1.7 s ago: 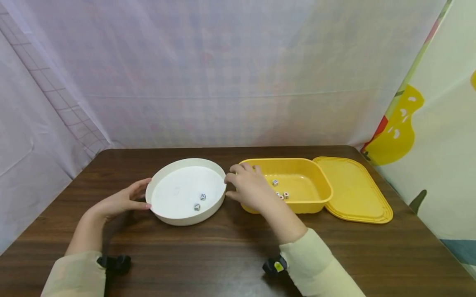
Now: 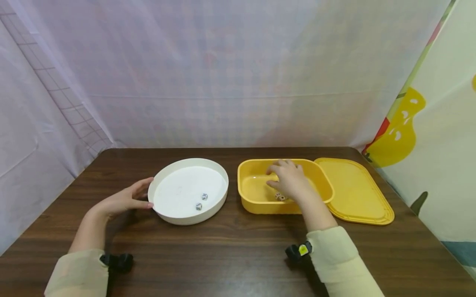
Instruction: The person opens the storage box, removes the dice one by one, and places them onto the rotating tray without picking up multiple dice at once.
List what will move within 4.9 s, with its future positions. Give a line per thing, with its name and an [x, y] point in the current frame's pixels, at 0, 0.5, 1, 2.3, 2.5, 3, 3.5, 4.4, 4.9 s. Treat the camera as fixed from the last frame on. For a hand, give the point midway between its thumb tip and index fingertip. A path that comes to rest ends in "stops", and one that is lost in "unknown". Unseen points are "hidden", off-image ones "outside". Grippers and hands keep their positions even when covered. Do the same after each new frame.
small white die: [277, 183] [277, 183] [277, 183] [276, 184] [276, 185] [276, 185] [273, 181] [257, 178] [247, 180]
right hand: [272, 177] [278, 179] [280, 179] [282, 185] [282, 186] [282, 185] [278, 182] [263, 179] [252, 181]

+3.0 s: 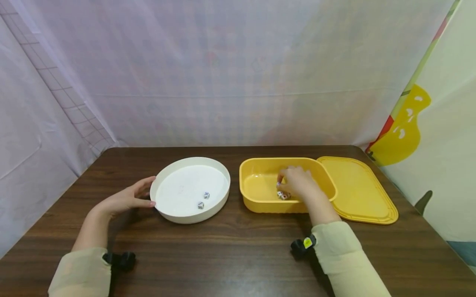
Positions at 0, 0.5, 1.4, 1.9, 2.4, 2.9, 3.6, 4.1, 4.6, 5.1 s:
small white die: [278, 184] [276, 180] [259, 176] [249, 179] [236, 184] [221, 188] [216, 194] [214, 202] stops
right hand: [284, 184] [280, 181] [265, 178] [254, 180] [243, 185] [229, 188] [222, 193] [222, 192] [224, 190] [234, 187]

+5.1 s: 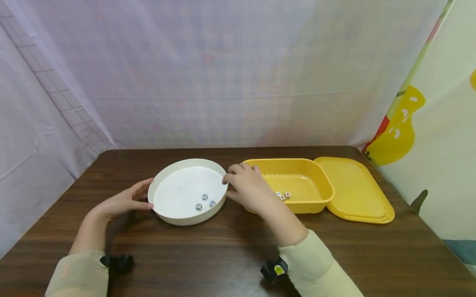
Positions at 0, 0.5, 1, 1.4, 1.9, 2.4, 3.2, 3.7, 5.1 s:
small white die: [287, 195] [287, 195] [287, 195] [287, 195] [287, 195] [287, 195] [287, 195] [286, 193] [281, 186]
right hand: [232, 188] [243, 186] [258, 182] [270, 180] [281, 181] [288, 184] [291, 190] [291, 191] [287, 186]

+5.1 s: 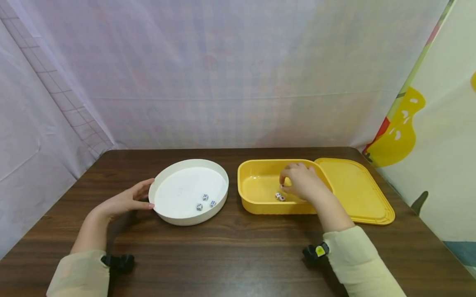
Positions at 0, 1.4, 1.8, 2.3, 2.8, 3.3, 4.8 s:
small white die: [281, 186] [262, 185] [252, 185] [238, 186] [228, 188] [221, 190] [218, 198]
right hand: [287, 186] [268, 185] [258, 184] [244, 186] [236, 189] [228, 189] [226, 191]

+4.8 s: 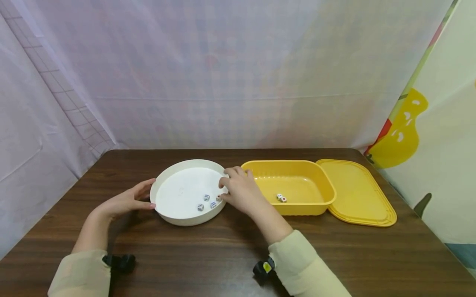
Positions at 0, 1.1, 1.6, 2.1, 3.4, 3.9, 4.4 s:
right hand: [227, 192] [245, 187] [257, 185] [265, 184] [282, 190] [285, 192] [285, 195]

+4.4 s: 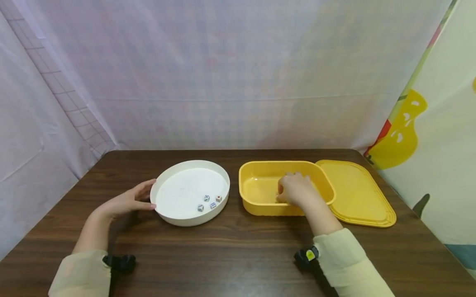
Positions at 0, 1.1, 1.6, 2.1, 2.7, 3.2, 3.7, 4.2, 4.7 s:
small white die: [279, 196] [275, 190] [271, 187] [264, 186] [254, 187] [245, 187] [230, 188] [223, 190] [221, 189]
right hand: [285, 196] [282, 189] [276, 187] [271, 186] [261, 186] [252, 187] [238, 189] [231, 189] [229, 188]

